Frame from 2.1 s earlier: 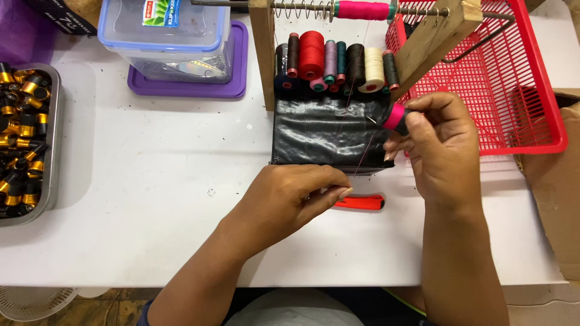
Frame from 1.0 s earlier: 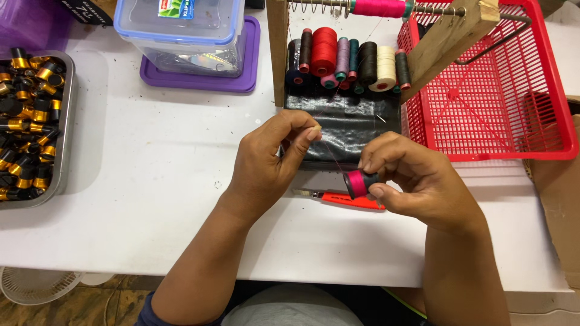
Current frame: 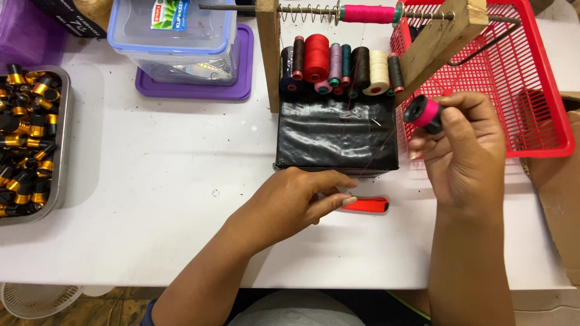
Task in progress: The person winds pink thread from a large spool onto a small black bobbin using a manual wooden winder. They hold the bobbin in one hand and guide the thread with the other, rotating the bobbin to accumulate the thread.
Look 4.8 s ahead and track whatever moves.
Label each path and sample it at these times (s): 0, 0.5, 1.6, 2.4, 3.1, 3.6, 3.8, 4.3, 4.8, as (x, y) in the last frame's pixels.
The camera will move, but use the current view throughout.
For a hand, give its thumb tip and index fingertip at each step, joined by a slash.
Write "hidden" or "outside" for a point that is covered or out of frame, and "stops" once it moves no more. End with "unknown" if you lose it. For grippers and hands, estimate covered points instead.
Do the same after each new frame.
small black bobbin with pink thread: (424, 113) (391, 127) (358, 188) (433, 122) (374, 139) (353, 162) (351, 168) (358, 180) (401, 186)
left hand: (347, 200)/(354, 187) (344, 206)/(348, 205) (308, 140)/(311, 144) (346, 182)/(351, 168) (338, 183)/(335, 182) (316, 154)/(317, 152) (316, 152)/(316, 150) (317, 150)/(319, 150) (333, 165)/(334, 150)
right hand: (446, 111)/(449, 106) (403, 124)/(409, 115) (369, 194)/(367, 177) (458, 117)/(456, 114) (384, 137)/(389, 127) (363, 166)/(365, 148) (361, 175)/(362, 154) (370, 186)/(369, 166) (429, 187)/(417, 164)

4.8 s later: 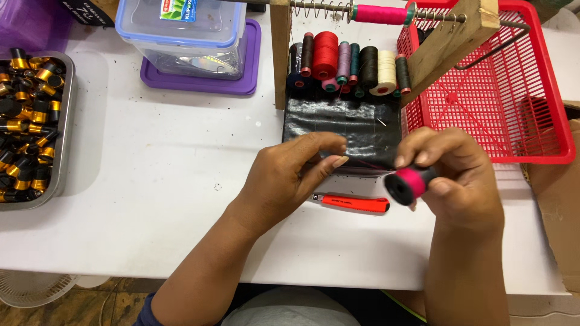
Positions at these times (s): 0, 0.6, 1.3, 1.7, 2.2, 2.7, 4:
small black bobbin with pink thread: (408, 184) (420, 120) (370, 145) (362, 155) (361, 169) (374, 181) (361, 159)
left hand: (341, 161)/(341, 147) (355, 202)/(360, 194) (339, 173)/(342, 171) (325, 153)/(329, 151) (320, 143)/(323, 139) (329, 146)/(330, 143) (333, 157)/(335, 154)
right hand: (437, 186)/(425, 163) (438, 117)/(442, 113) (376, 149)/(385, 134) (370, 161)/(375, 144) (372, 179)/(374, 159) (391, 188)/(393, 167) (370, 162)/(374, 148)

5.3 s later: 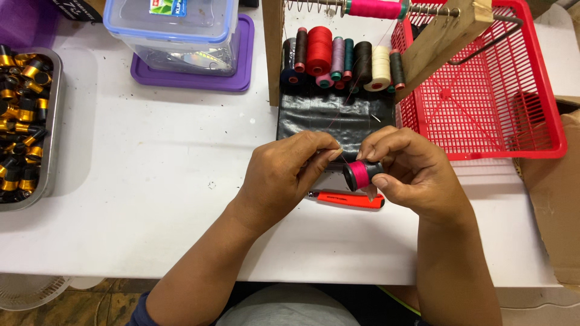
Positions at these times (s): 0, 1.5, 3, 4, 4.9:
small black bobbin with pink thread: (362, 174) (358, 137) (410, 116) (359, 144) (378, 133)
left hand: (333, 152)/(333, 150) (339, 153)/(346, 125) (335, 157)/(336, 155) (323, 158)/(327, 149) (335, 163)/(342, 152)
right hand: (375, 181)/(376, 159) (356, 148)/(364, 117) (423, 126)/(416, 106) (352, 162)/(367, 135) (375, 150)/(391, 128)

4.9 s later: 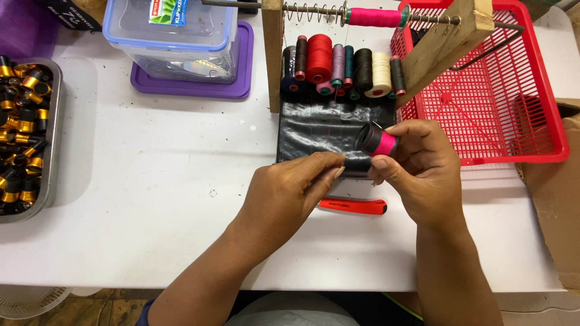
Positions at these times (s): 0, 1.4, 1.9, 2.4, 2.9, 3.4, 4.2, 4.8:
small black bobbin with pink thread: (379, 141) (375, 140) (385, 137) (362, 206) (366, 148) (385, 134) (364, 213) (371, 145)
left hand: (337, 173)/(343, 161) (331, 173)/(337, 173) (331, 168)/(341, 156) (318, 158)/(325, 139) (322, 163)/(326, 159) (331, 164)/(338, 154) (318, 158)/(323, 133) (321, 165)/(326, 159)
right hand: (376, 158)/(392, 136) (364, 155)/(389, 138) (383, 153)/(401, 132) (377, 221)/(366, 192) (359, 165)/(377, 144) (375, 148)/(399, 130) (380, 223)/(365, 198) (364, 162)/(385, 141)

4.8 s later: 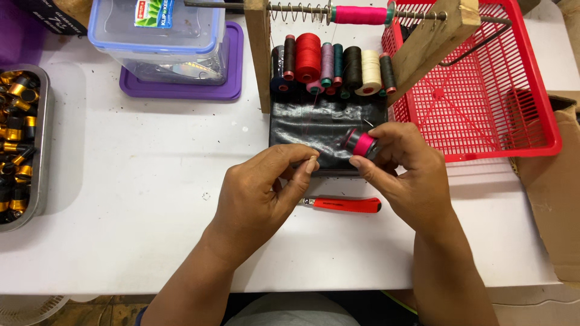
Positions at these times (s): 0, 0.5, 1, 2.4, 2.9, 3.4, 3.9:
small black bobbin with pink thread: (361, 144) (383, 129) (384, 133) (397, 150) (396, 143) (335, 194) (361, 144)
left hand: (309, 166)/(314, 160) (320, 168)/(324, 164) (313, 167)/(320, 142) (328, 175)/(327, 167) (321, 167)/(323, 164) (296, 149)/(297, 140) (312, 170)/(316, 168)
right hand: (355, 161)/(375, 140) (374, 145)/(400, 126) (391, 145)/(400, 131) (420, 147)/(402, 144) (419, 140)/(401, 137) (335, 213)/(340, 191) (353, 160)/(375, 140)

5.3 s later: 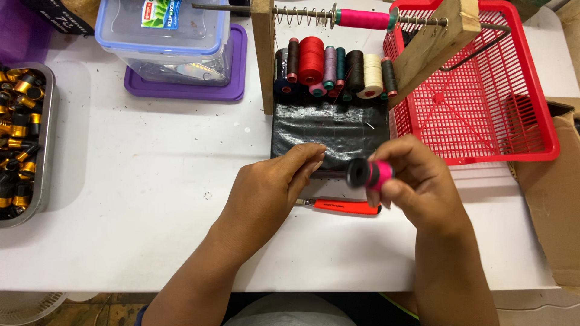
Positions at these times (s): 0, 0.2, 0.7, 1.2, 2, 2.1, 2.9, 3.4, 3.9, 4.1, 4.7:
small black bobbin with pink thread: (371, 174) (352, 214) (356, 155) (371, 142) (379, 141) (380, 141) (380, 171) (340, 183) (367, 147) (368, 146) (378, 142)
left hand: (315, 169)/(320, 151) (300, 157)/(308, 137) (308, 163)/(313, 159) (315, 165)/(319, 162) (318, 169)/(322, 148) (319, 169)/(321, 149) (316, 167)/(319, 148) (303, 156)/(307, 149) (316, 172)/(322, 168) (315, 172)/(321, 168) (324, 175)/(327, 171)
right hand: (386, 187)/(377, 163) (361, 230)/(355, 202) (349, 172)/(368, 150) (363, 158)/(390, 139) (373, 159)/(399, 138) (376, 160)/(400, 138) (401, 186)/(390, 161) (341, 203)/(347, 177) (359, 164)/(382, 142) (361, 163)/(385, 141) (368, 161)/(397, 140)

